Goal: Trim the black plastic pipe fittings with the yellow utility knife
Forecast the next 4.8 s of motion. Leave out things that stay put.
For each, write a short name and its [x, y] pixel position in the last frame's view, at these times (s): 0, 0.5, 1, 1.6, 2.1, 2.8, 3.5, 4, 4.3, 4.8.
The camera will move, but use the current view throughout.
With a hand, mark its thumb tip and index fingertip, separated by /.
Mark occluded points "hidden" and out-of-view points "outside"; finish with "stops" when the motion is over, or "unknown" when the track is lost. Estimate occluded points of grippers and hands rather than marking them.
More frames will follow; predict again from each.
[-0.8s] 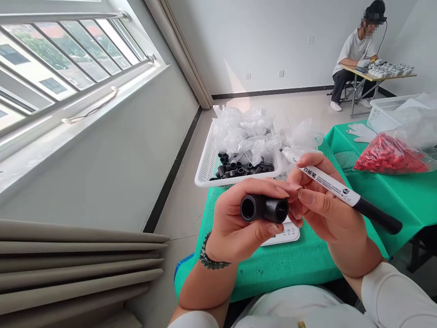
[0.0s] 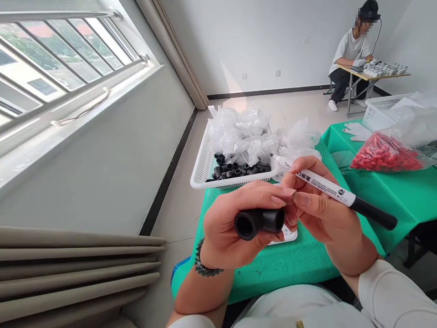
black plastic tee pipe fitting: [259, 222] [262, 227] [262, 232] [261, 240] [260, 238] [266, 238] [255, 194] [257, 200] stops
white marker pen with black cap: [338, 192] [335, 191] [332, 190] [329, 192] [332, 196] [334, 197] [347, 197] stops
left hand: [290, 240]/[291, 205] [290, 242]/[291, 207] [296, 244]/[298, 209] [293, 248]/[292, 218] [291, 238]/[290, 218] [295, 231]/[300, 220] [287, 211]/[273, 185] [285, 215]/[277, 191] [286, 214]/[280, 192] [288, 210]/[280, 189]
right hand: [295, 196]/[295, 174] [295, 195]/[294, 173] [297, 196]/[293, 174] [291, 202]/[291, 179] [289, 201]/[294, 180] [290, 201]/[299, 178] [321, 195]/[306, 200] [317, 186]/[302, 193] [312, 189]/[300, 197] [314, 192]/[300, 201]

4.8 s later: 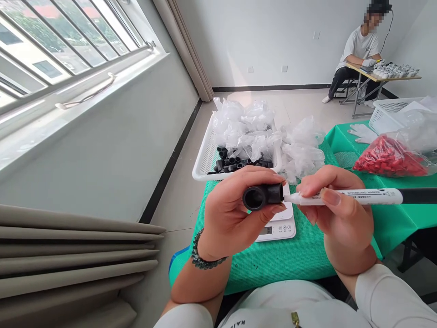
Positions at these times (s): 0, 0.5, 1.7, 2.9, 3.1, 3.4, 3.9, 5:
black plastic tee pipe fitting: [263, 196] [268, 210] [246, 174] [268, 184] [269, 185] [274, 191] [273, 190] [270, 192]
white marker pen with black cap: [361, 197] [362, 191] [362, 180] [348, 173] [348, 173] [350, 172] [351, 171] [352, 183]
left hand: [293, 207]/[286, 185] [291, 207]/[293, 193] [263, 180]/[262, 155] [281, 188]/[284, 171] [283, 189]/[285, 174] [285, 194]/[291, 180] [283, 195]/[289, 182] [282, 197]/[288, 184]
right hand: [322, 191]/[307, 199] [321, 181]/[307, 194] [353, 167]/[331, 178] [297, 175]/[302, 184] [296, 177]/[302, 184] [301, 175]/[304, 186] [300, 176]/[305, 185] [304, 182]/[306, 192]

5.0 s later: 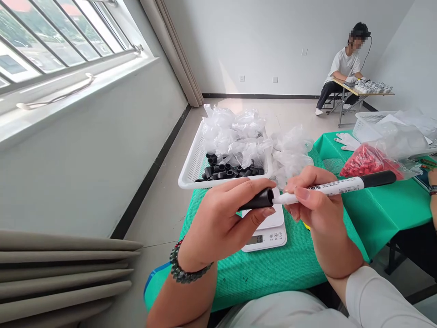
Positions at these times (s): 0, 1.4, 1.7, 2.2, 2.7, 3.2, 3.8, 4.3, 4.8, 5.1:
black plastic tee pipe fitting: [259, 200] [255, 191] [261, 182] [259, 188] [256, 207] [231, 186] [231, 209] [234, 210] [232, 209] [237, 213]
white marker pen with black cap: [335, 189] hidden [323, 177] [320, 177] [331, 178] [386, 183] [291, 219] [283, 231] stops
small clear plastic bag: hidden hidden hidden hidden hidden hidden hidden [288, 148] [294, 143] [302, 182]
left hand: [271, 204]/[277, 191] [268, 191]/[263, 186] [274, 188]/[265, 182] [274, 192]/[273, 182] [273, 207]/[274, 197] [245, 190]/[244, 181] [238, 207]/[237, 203] [240, 207]/[238, 201] [238, 208]/[236, 201] [243, 213]/[241, 205]
right hand: [291, 189]/[294, 199] [311, 168]/[303, 163] [291, 173]/[297, 175] [286, 178]/[293, 185] [291, 181]/[296, 192] [349, 167]/[351, 176] [293, 208]/[281, 203] [294, 178]/[290, 164] [309, 145]/[311, 151] [319, 163]/[320, 163]

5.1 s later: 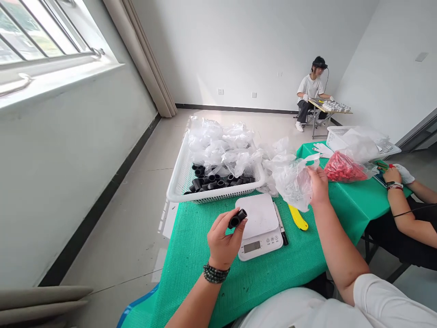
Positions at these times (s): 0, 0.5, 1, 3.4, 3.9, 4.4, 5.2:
black plastic tee pipe fitting: [237, 219] [250, 229] [266, 214] hidden hidden hidden hidden
small clear plastic bag: [295, 183] [298, 197] [294, 224] [305, 253] [278, 261] [271, 236] [278, 230]
left hand: [243, 218]/[241, 210] [256, 234]/[255, 219] [276, 215]/[275, 210] [296, 246]/[307, 243] [283, 239]/[281, 248] [312, 309]/[322, 286] [264, 321]/[264, 244]
right hand: [307, 167]/[307, 167] [306, 194]/[307, 187] [307, 224]/[309, 235] [292, 231]/[283, 238] [253, 297]/[254, 242] [273, 265]/[274, 269] [280, 235]/[269, 224]

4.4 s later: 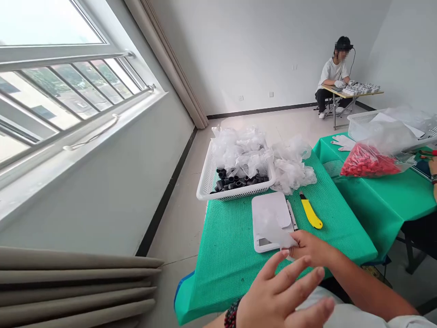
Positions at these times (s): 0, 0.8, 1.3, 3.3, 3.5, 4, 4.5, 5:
small clear plastic bag: [279, 232] [284, 228] [264, 201] hidden hidden hidden hidden hidden
left hand: [306, 305]/[314, 285] [258, 306]/[265, 240] [269, 213]/[269, 216] [261, 182]/[257, 177] [263, 181]/[260, 177] [268, 181]/[269, 178] [266, 184]/[268, 181] [262, 188]/[253, 187]
right hand: [279, 259]/[281, 263] [284, 232]/[277, 221] [275, 227]/[256, 209] [267, 216]/[264, 217] [266, 215]/[263, 216] [265, 216]/[263, 216] [267, 190]/[265, 178] [263, 187]/[267, 186]

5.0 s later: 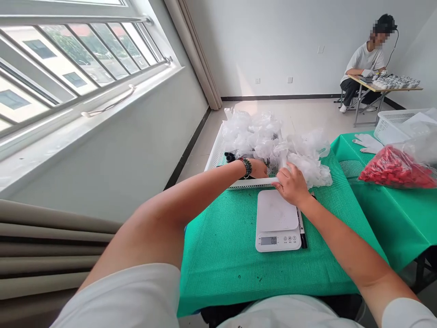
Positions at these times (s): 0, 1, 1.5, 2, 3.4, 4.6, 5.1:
black plastic tee pipe fitting: hidden hidden [227, 161] [275, 211] [280, 204] [284, 210] [277, 207]
left hand: [270, 181]/[261, 179] [232, 168]/[232, 169] [225, 162]/[224, 165] [275, 221]/[275, 213] [273, 204]/[267, 214] [278, 210]/[271, 221] [279, 205]/[273, 217]
right hand: [273, 181]/[276, 181] [271, 181]/[275, 182] [273, 182]/[273, 174] [281, 210]/[276, 209] [277, 210]/[281, 205] [282, 207]/[293, 213] [274, 217]/[270, 198]

